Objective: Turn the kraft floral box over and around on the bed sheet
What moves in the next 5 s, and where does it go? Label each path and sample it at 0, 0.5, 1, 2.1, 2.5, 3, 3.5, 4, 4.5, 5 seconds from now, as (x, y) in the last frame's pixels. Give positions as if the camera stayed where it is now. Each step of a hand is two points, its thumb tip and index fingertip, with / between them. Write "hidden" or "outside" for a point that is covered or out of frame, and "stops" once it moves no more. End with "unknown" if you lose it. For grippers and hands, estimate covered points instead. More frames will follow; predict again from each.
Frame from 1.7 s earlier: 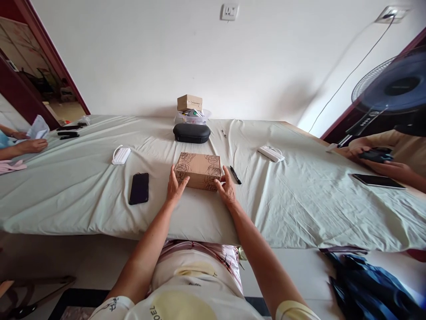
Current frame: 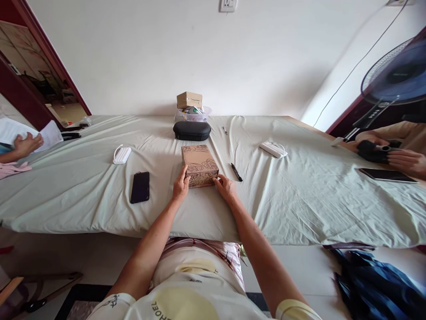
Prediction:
left hand: (188, 176)/(187, 164) (197, 185)/(184, 168) (195, 185)/(182, 168) (185, 180)/(185, 174) (185, 178)/(187, 168) (183, 174)/(179, 167) (190, 177)/(188, 166) (194, 183)/(187, 170) (192, 180)/(190, 169) (187, 176)/(189, 168)
right hand: (213, 178)/(214, 177) (205, 186)/(213, 179) (204, 184)/(212, 176) (211, 179)/(212, 181) (217, 176)/(217, 168) (217, 176)/(216, 173) (208, 181)/(210, 186) (210, 179)/(212, 183) (210, 179)/(212, 182) (212, 177)/(217, 172)

